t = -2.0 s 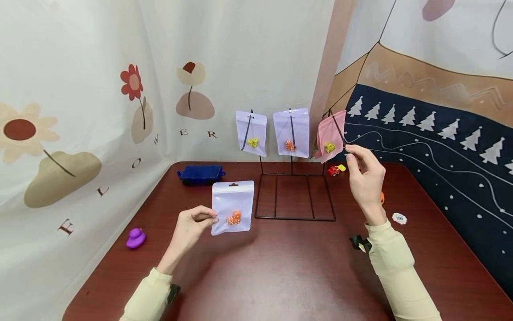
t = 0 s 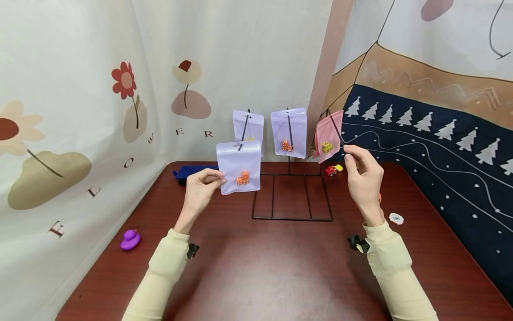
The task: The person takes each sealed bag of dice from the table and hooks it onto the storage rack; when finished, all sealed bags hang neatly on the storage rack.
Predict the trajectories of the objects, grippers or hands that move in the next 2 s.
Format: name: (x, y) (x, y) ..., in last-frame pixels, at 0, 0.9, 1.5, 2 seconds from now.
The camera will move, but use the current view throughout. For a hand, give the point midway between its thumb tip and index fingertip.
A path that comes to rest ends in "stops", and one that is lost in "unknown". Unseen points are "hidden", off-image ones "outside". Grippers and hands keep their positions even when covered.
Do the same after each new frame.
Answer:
lavender sealed bag of orange dice: (239, 167) (243, 153) (243, 148) (244, 144)
left hand: (218, 178) (222, 163) (224, 157) (225, 152)

